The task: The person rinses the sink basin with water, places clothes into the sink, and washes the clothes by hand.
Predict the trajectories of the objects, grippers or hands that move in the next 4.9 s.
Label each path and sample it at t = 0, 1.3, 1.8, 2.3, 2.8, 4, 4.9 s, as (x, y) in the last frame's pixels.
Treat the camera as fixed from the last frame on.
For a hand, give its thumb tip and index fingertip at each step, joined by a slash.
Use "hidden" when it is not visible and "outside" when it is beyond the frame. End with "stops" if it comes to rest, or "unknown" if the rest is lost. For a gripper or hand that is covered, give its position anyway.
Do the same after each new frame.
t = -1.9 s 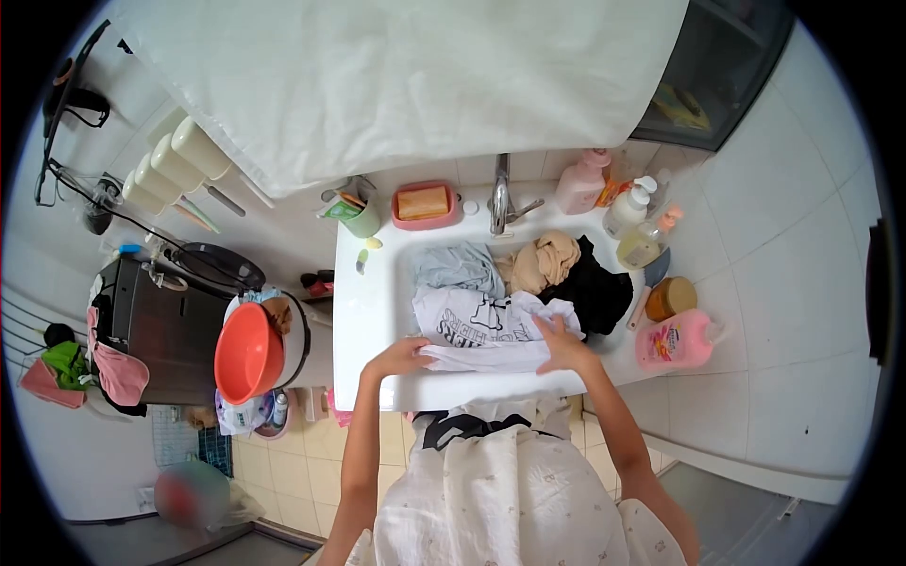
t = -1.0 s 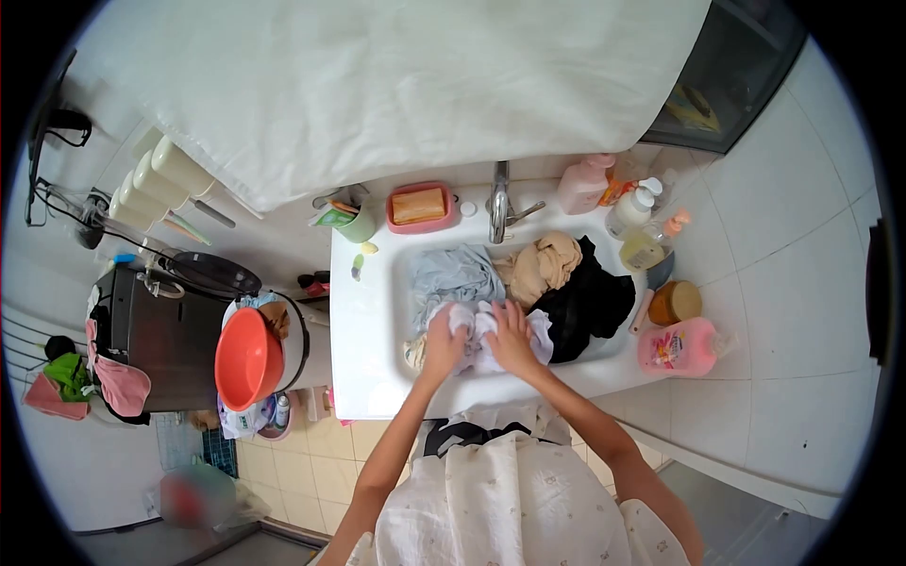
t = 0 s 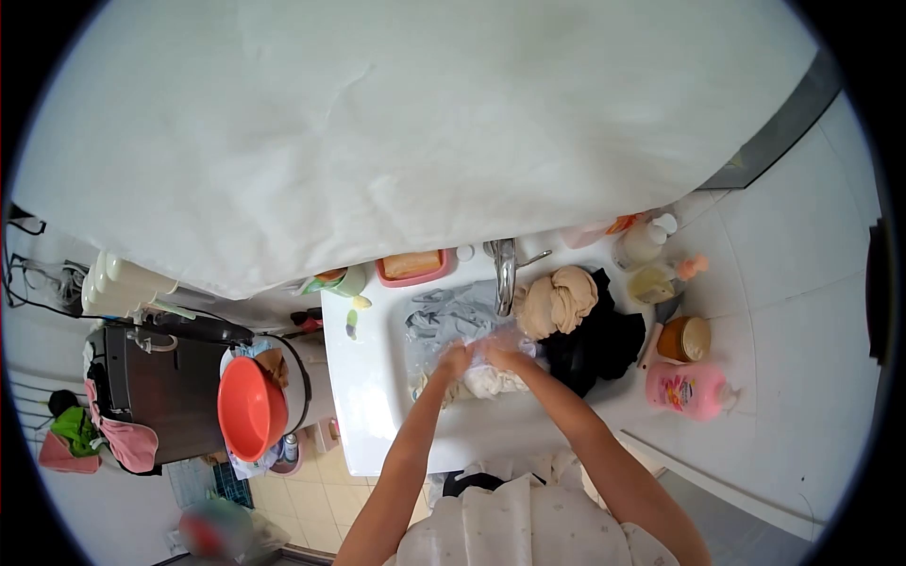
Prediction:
white printed T-shirt: (478, 354) (455, 417) (457, 386) (461, 366) (457, 362) (477, 400) (470, 356)
left hand: (473, 344)/(460, 342) (407, 410)/(405, 380) (432, 381)/(414, 360) (453, 353)/(439, 336) (455, 336)/(442, 335) (406, 431)/(396, 396) (458, 349)/(453, 334)
right hand: (481, 346)/(489, 338) (522, 407)/(501, 384) (478, 371)/(480, 353) (461, 351)/(468, 342) (460, 336)/(469, 338) (548, 395)/(558, 378) (467, 348)/(466, 334)

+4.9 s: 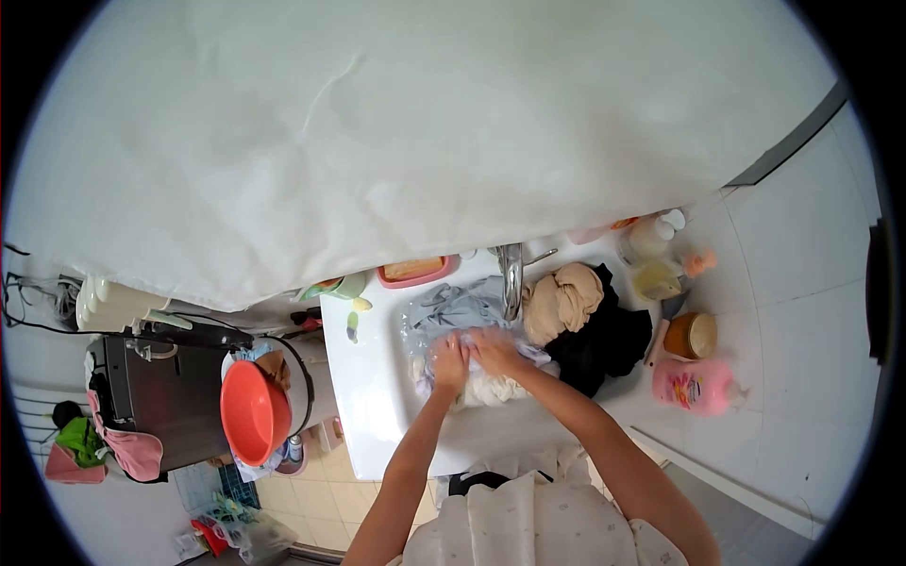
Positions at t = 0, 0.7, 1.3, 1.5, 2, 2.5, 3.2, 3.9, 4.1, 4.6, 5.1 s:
white printed T-shirt: (474, 355) (475, 371) (479, 401) (489, 410) (513, 412) (495, 379) (481, 353) (485, 392) (479, 394) (465, 415) (468, 377)
left hand: (462, 348)/(457, 334) (455, 352)/(457, 349) (462, 408)/(444, 401) (479, 432)/(459, 424) (496, 417)/(489, 403) (483, 365)/(474, 349) (470, 337)/(466, 335) (457, 384)/(446, 382) (438, 399)/(421, 388) (390, 433)/(325, 396) (446, 384)/(436, 362)
right hand: (471, 348)/(470, 333) (477, 350)/(484, 336) (505, 409)/(505, 392) (508, 424)/(509, 404) (523, 406)/(524, 391) (493, 372)/(493, 347) (483, 331)/(484, 325) (508, 392)/(513, 363) (527, 380)/(524, 357) (552, 389)/(560, 366) (501, 380)/(490, 367)

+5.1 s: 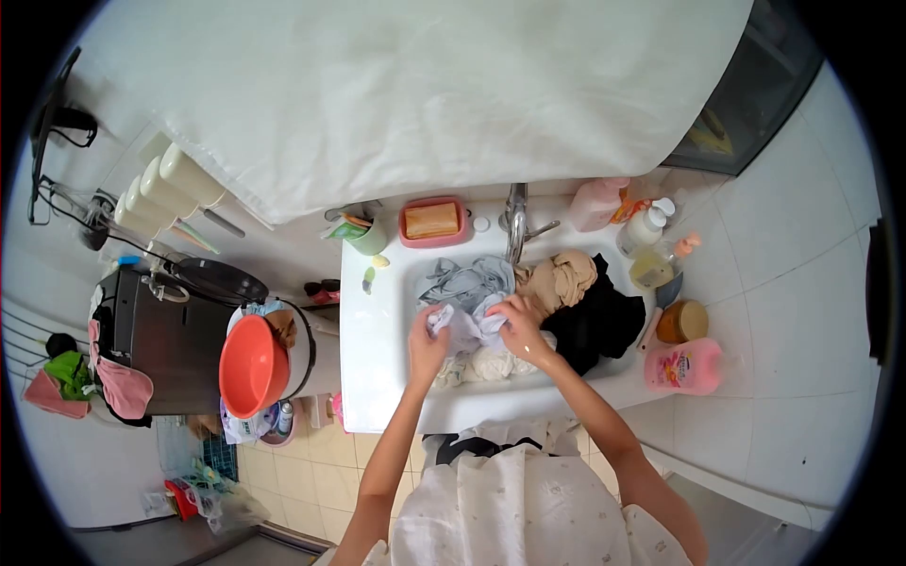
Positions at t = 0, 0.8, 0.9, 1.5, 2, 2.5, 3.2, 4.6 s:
white printed T-shirt: (469, 325) (471, 339) (470, 333) (473, 327) (482, 336) (476, 330) (474, 321) (439, 297)
left hand: (447, 330)/(442, 308) (465, 324)/(459, 318) (467, 315)/(462, 308) (443, 339)/(434, 321) (420, 358)/(417, 332) (453, 324)/(453, 299) (472, 316)/(462, 311) (431, 299)/(413, 274)
right hand: (499, 332)/(490, 317) (481, 320)/(493, 319) (483, 311)/(502, 309) (503, 329)/(511, 320) (535, 330)/(530, 309) (496, 314)/(491, 302) (478, 315)/(483, 310) (449, 370)/(469, 266)

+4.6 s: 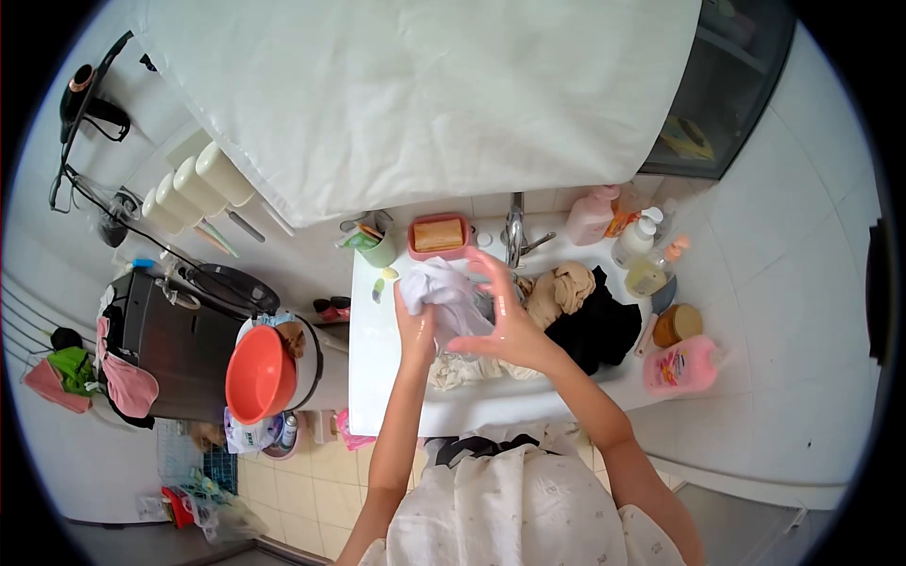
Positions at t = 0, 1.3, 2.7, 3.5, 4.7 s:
white printed T-shirt: (444, 296) (440, 349) (458, 316) (441, 328) (478, 331)
left hand: (437, 297)/(421, 275) (415, 338)/(447, 324) (485, 325)/(476, 316) (463, 320)/(462, 323) (483, 334)/(486, 322)
right hand: (452, 350)/(471, 256) (455, 345)/(446, 332) (475, 363)/(488, 324) (470, 381)/(492, 326) (478, 377)/(481, 348)

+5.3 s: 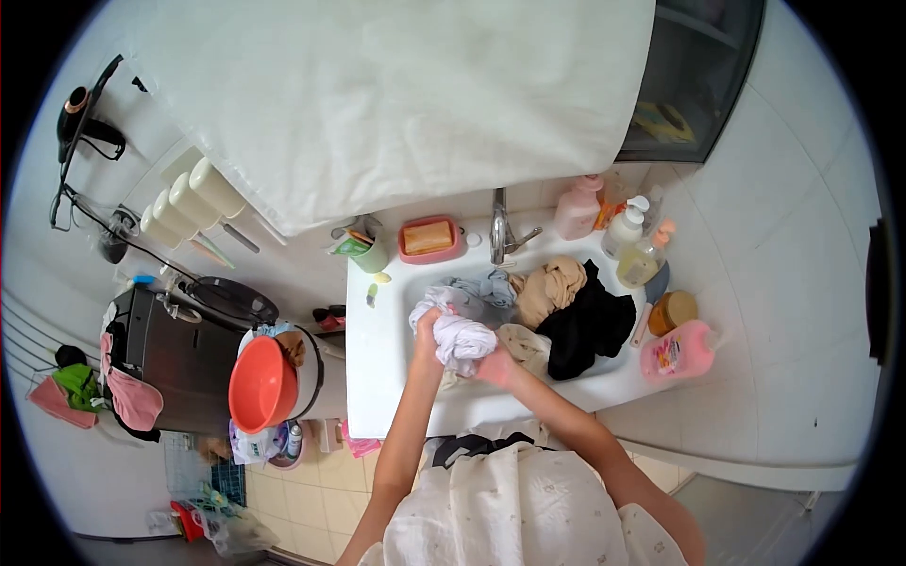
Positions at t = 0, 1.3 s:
white printed T-shirt: (456, 331) (458, 350)
left hand: (439, 313)/(448, 307) (449, 350)/(464, 349)
right hand: (488, 322)/(458, 327) (482, 293)/(450, 297)

